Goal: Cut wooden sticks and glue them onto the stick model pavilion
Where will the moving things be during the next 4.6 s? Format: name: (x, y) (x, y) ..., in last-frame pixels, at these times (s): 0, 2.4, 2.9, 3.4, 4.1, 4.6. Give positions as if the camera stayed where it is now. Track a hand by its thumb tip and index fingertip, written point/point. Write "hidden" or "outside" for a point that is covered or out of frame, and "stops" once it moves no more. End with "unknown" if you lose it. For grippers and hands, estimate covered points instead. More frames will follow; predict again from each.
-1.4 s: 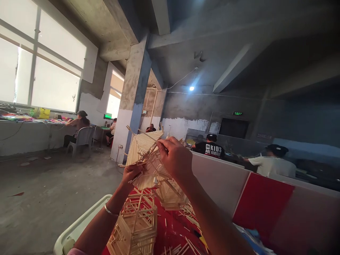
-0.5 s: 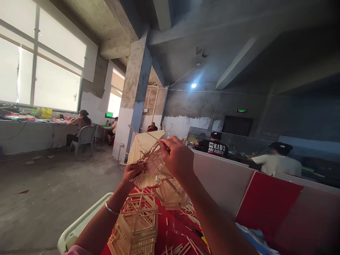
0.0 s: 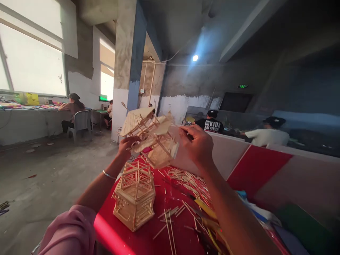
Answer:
roofed stick pavilion model: (150, 136) (158, 155) stops
open hexagonal stick frame: (134, 195) (134, 195) (139, 187) (140, 195) stops
thin wooden stick: (176, 126) (168, 170) (162, 200) (180, 244) outside (201, 224)
left hand: (137, 138)/(138, 139) (150, 156)/(147, 157) unknown
right hand: (181, 130)/(177, 128) (172, 173)/(171, 174) (162, 200)/(159, 202) outside/(187, 254) outside outside

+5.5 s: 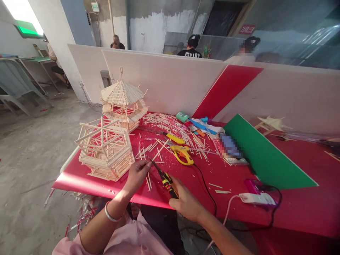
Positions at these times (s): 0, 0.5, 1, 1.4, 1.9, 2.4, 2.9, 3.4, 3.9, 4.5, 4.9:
black and yellow snips: (167, 182) (166, 181) (169, 183) (170, 183) (170, 188) (174, 184) (170, 186) (168, 189) (161, 183) (166, 183) (165, 182)
thin wooden stick: (159, 152) (163, 158) (165, 160) (160, 159) (152, 165) (142, 175) (148, 171) (140, 170) (144, 173) (143, 174) (136, 178)
left hand: (153, 163)/(152, 169) (155, 167)/(153, 176) (161, 170)/(155, 179) (157, 172)/(154, 178) (148, 179)/(149, 182) (145, 177)/(146, 176) (152, 172)/(151, 175) (144, 169)/(143, 170) (149, 174)/(148, 178) (146, 174)/(146, 175) (138, 178)/(138, 180)
right hand: (173, 201)/(162, 178) (166, 191)/(161, 174) (176, 198)/(165, 178) (176, 198)/(165, 180) (177, 206)/(168, 199) (183, 194)/(179, 179) (180, 199)/(175, 177) (176, 207)/(167, 204) (170, 196)/(165, 173) (174, 193)/(170, 178) (155, 185)/(156, 172)

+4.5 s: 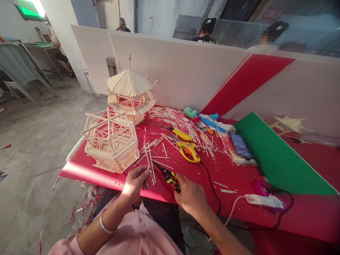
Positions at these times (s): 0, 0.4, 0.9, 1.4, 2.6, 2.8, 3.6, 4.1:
thin wooden stick: (148, 169) (142, 173) (100, 120) (105, 106) stops
left hand: (151, 169)/(151, 170) (145, 174)/(145, 176) (98, 131)/(101, 131) (108, 112)/(110, 109) (107, 113)/(108, 110) (107, 113)/(108, 111) (106, 113)/(106, 114) (107, 113)/(107, 115)
right hand: (178, 189)/(175, 174) (161, 181)/(162, 168) (104, 123)/(104, 125) (102, 109)/(100, 107) (148, 166)/(148, 169) (149, 154)/(148, 155) (144, 153)/(141, 153) (151, 152)/(150, 151)

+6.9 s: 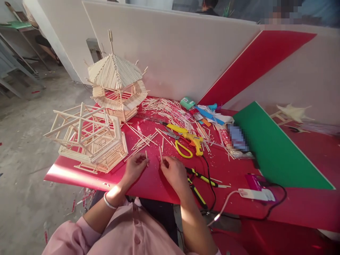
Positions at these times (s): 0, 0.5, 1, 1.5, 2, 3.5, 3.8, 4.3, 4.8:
short wooden stick piece: (161, 154) (151, 160) (150, 161) (149, 161) (164, 136) hidden hidden hidden hidden
right hand: (162, 162)/(160, 162) (152, 165)/(147, 162) (153, 166)/(148, 163) (152, 161)/(149, 159) (164, 139)/(164, 139) (148, 151)/(148, 148) (148, 156)/(147, 157) (149, 158)/(147, 158) (148, 158)/(145, 159)

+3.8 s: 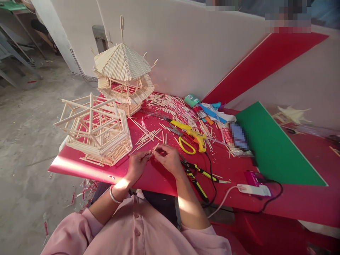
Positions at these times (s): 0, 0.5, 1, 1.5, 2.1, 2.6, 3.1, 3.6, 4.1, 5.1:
black and yellow snips: (192, 173) (192, 173) (192, 173) (192, 173) (192, 183) (167, 177) (163, 174) (165, 174) (171, 177) (172, 176)
thin wooden stick: (150, 152) (151, 155) (150, 154) (152, 152) (151, 155) (153, 155) (153, 156) (154, 157) (156, 159) (157, 160)
thin wooden stick: (155, 147) (155, 151) (154, 151) (153, 149) (156, 151) (157, 151) (160, 152) (163, 151) (165, 155) (166, 156)
left hand: (150, 155)/(154, 154) (151, 156)/(155, 154) (151, 157)/(155, 156) (152, 156)/(154, 156) (152, 157)/(156, 155) (152, 157)/(156, 156) (151, 158)/(155, 161) (155, 158)/(158, 158) (159, 160)/(159, 165) (161, 161)/(158, 168)
right hand: (154, 151)/(153, 151) (155, 152)/(153, 153) (154, 153)/(151, 153) (176, 172)/(190, 158) (198, 186)/(184, 185) (172, 190)/(175, 166) (169, 184)/(173, 162) (169, 184)/(171, 163) (171, 189)/(169, 165) (172, 189)/(169, 165)

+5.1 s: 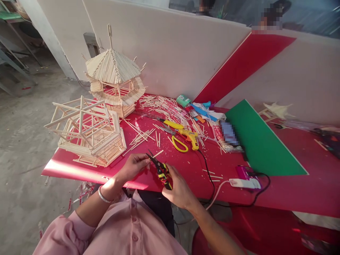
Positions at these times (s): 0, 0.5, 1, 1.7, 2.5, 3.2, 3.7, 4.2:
black and yellow snips: (162, 172) (162, 173) (167, 176) (165, 144) (166, 157) stops
thin wooden stick: (149, 159) (149, 159) (148, 159) (140, 149) (140, 148) (141, 150) stops
left hand: (152, 159)/(150, 167) (152, 160)/(150, 167) (149, 158)/(149, 162) (141, 149)/(143, 149) (141, 150)/(143, 151) (142, 151)/(143, 151) stops
right hand: (165, 187)/(162, 164) (165, 188)/(160, 165) (169, 190)/(161, 179) (167, 157)/(176, 143) (148, 141)/(146, 141) (143, 154)/(140, 154) (137, 147)/(135, 148) (157, 165)/(169, 149)

